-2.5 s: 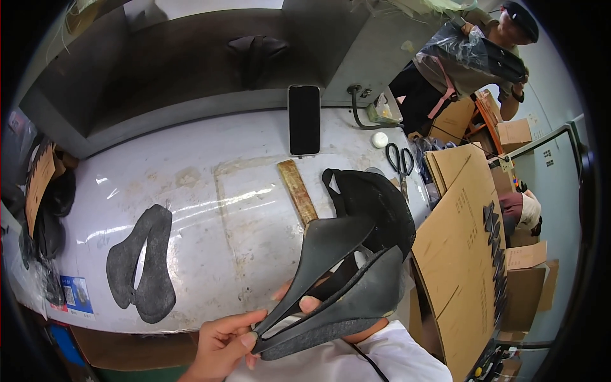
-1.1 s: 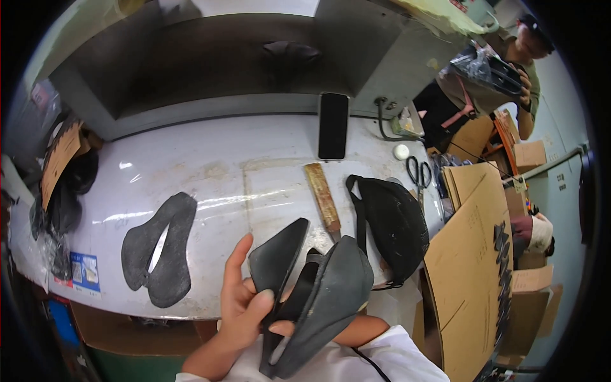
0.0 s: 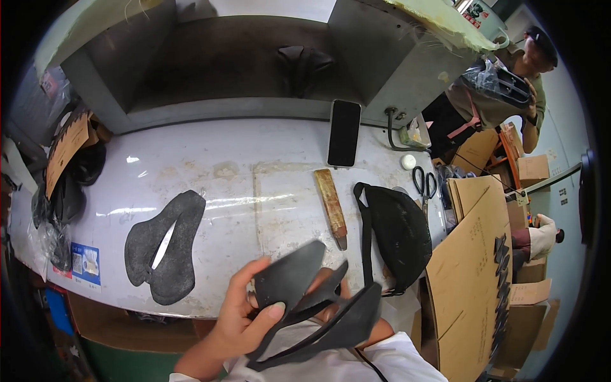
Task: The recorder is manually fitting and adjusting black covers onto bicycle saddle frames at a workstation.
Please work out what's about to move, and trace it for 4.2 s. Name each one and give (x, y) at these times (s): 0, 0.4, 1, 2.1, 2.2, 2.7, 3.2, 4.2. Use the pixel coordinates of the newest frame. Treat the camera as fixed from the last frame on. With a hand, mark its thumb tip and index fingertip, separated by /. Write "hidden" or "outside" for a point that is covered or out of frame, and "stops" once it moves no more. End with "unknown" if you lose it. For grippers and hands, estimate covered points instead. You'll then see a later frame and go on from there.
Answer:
black saddle cover with center slot: (310, 306) (306, 323) (297, 334) (305, 311) (286, 293) (283, 297) (279, 281) (292, 330)
left hand: (273, 305)/(249, 256) (271, 321)/(268, 273) (292, 335)/(302, 290) (278, 324)/(261, 277) (269, 312)/(222, 257) (284, 315)/(225, 257) (226, 316)/(218, 308) (280, 334)/(292, 288)
right hand: (312, 318)/(308, 306) (309, 311)/(318, 302) (298, 337)/(302, 327) (296, 319)/(320, 259) (319, 287)/(320, 267) (288, 312)/(291, 307) (346, 260)/(323, 273) (308, 310)/(297, 297)

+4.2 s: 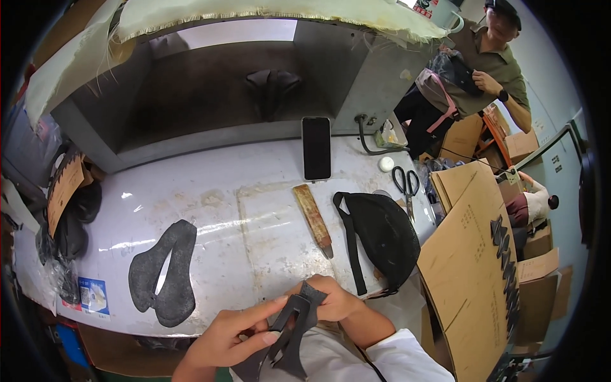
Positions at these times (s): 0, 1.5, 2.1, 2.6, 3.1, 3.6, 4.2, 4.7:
black saddle cover with center slot: (284, 336) (295, 326) (301, 324) (300, 316) (299, 318) (305, 318) (292, 295) (270, 278)
left hand: (273, 341)/(278, 297) (271, 337)/(274, 305) (279, 341)/(285, 310) (275, 334)/(274, 300) (273, 335)/(273, 306) (277, 343)/(279, 313) (267, 322)/(246, 284) (257, 309)/(221, 273)
right hand: (298, 316)/(287, 306) (283, 335)/(273, 316) (294, 330)/(291, 315) (285, 340)/(262, 319) (286, 339)/(263, 320) (292, 342)/(276, 329) (281, 345)/(257, 298) (274, 304)/(279, 323)

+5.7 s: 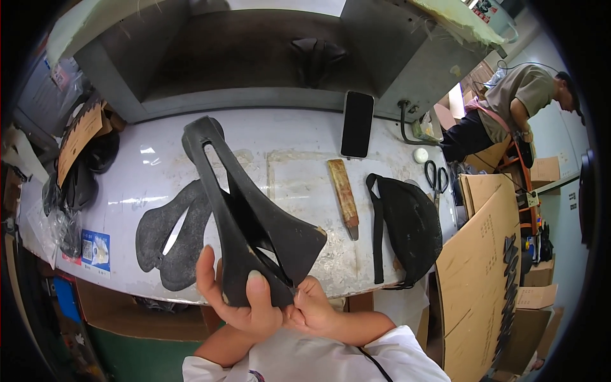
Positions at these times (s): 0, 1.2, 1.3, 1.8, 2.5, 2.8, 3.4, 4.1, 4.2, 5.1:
black saddle cover with center slot: (253, 224) (298, 240) (298, 239) (260, 268) (244, 280) (241, 292) (262, 282) (261, 296) (232, 290) (223, 279)
left hand: (255, 284)/(208, 242) (273, 284)/(258, 251) (271, 278)/(254, 247) (279, 281)/(268, 247) (295, 294)/(276, 260) (285, 304)/(271, 273) (285, 322)/(269, 273) (260, 288)/(268, 263) (233, 262)/(246, 239) (201, 230)/(253, 231)
right hand: (295, 290)/(287, 313) (307, 301)/(335, 298) (302, 302)/(327, 300) (290, 263)/(291, 266) (284, 262)/(281, 276) (285, 270)/(288, 278) (283, 273)/(295, 282) (325, 266)/(286, 288) (333, 268)/(283, 287) (279, 266)/(278, 276)

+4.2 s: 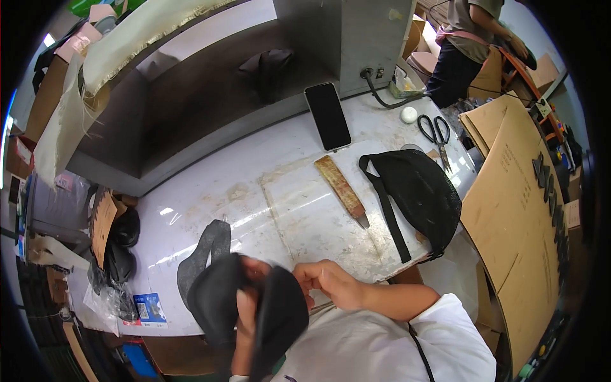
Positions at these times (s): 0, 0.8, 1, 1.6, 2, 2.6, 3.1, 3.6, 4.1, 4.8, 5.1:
black saddle cover with center slot: (248, 310) (244, 302) (265, 295) (280, 271) (262, 256) hidden hidden hidden (271, 256) (200, 277) (211, 290)
left hand: (243, 287)/(254, 262) (216, 267)/(258, 254) (251, 243)/(281, 233) (337, 225)/(362, 224) (352, 234)/(372, 234) (395, 247)/(407, 247) (404, 252)/(412, 250) (380, 259)/(386, 252) (343, 253)/(348, 242) (232, 278)/(214, 258) (250, 288)/(232, 268)
right hand: (328, 269)/(299, 295) (289, 278)/(294, 286) (292, 259)/(288, 268) (276, 272)/(286, 268) (270, 261)/(281, 267) (273, 266)/(286, 266) (273, 250)/(269, 265) (278, 296)/(276, 306) (288, 308)/(285, 313) (303, 277)/(296, 260) (288, 285)/(288, 271)

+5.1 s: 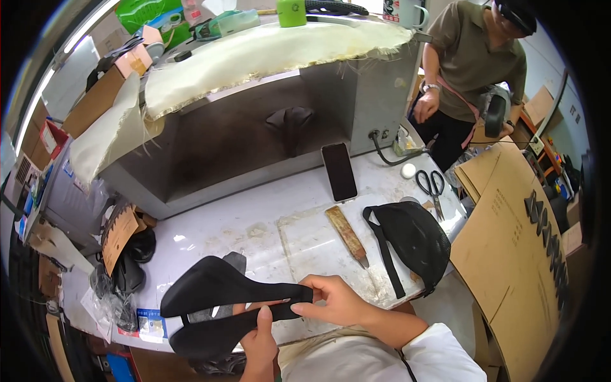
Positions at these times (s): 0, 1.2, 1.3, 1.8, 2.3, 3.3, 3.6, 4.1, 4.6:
black saddle cover with center slot: (229, 308) (279, 304) (289, 315) (295, 322) hidden hidden hidden hidden hidden
left hand: (265, 309)/(249, 292) (253, 302)/(269, 295) (262, 300)/(274, 299) (276, 299)/(276, 309) (281, 285)/(290, 282) (371, 270)/(370, 273) (370, 274)/(369, 275) (357, 269)/(357, 268) (356, 268)/(356, 265)
right hand: (298, 309)/(298, 298) (308, 278)/(304, 260) (297, 290)/(292, 273) (295, 303)/(294, 283) (301, 302)/(302, 277) (396, 261)/(377, 266) (388, 274)/(373, 277) (388, 290)/(376, 288) (382, 296)/(377, 288)

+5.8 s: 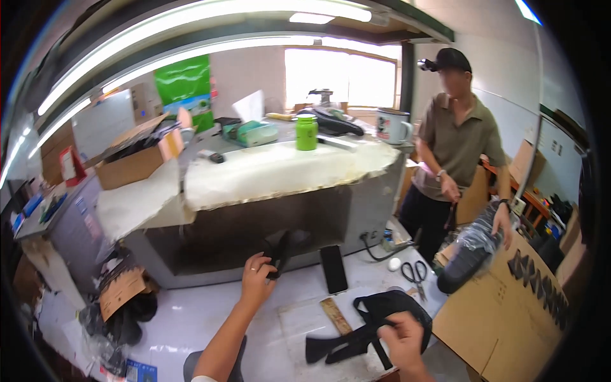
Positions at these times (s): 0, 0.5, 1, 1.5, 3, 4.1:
black saddle cover with center slot: (351, 342) (260, 222) (260, 222) (260, 222) hidden hidden
black saddle cover with center slot: (283, 250) outside outside outside (321, 376) hidden
left hand: (274, 277)/(273, 270) outside/(251, 377) (288, 380)/(290, 367) (301, 381)/(295, 378) (287, 358)/(288, 352) (252, 354)/(248, 337)
right hand: (383, 329)/(386, 323) (277, 323)/(274, 314) (278, 373)/(287, 370) (290, 362)/(300, 371) (301, 366)/(303, 379) outside

